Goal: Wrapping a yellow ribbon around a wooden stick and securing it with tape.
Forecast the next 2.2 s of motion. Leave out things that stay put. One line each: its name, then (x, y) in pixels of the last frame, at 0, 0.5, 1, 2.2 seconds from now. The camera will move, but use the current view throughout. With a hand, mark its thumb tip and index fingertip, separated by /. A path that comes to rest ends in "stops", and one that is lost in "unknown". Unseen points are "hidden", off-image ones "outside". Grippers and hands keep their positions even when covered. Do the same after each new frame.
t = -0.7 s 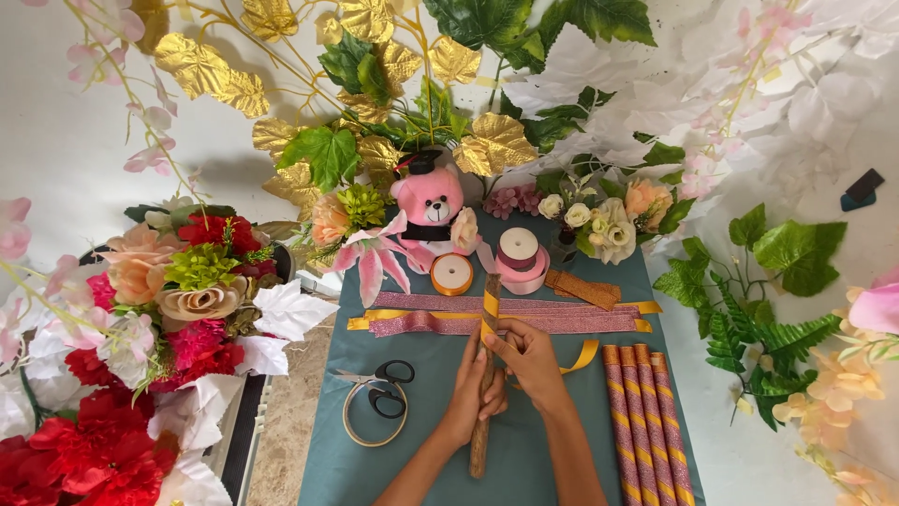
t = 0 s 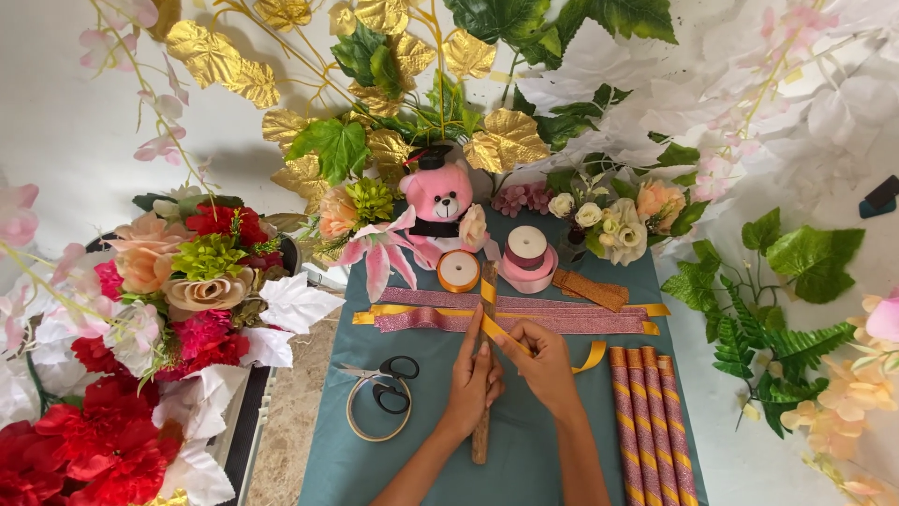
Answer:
left hand: (488, 344)/(479, 306) (486, 345)/(470, 304) (476, 347)/(473, 310) (501, 360)/(484, 313)
right hand: (498, 339)/(510, 353) (503, 338)/(517, 352) (493, 339)/(495, 337) (506, 337)/(512, 355)

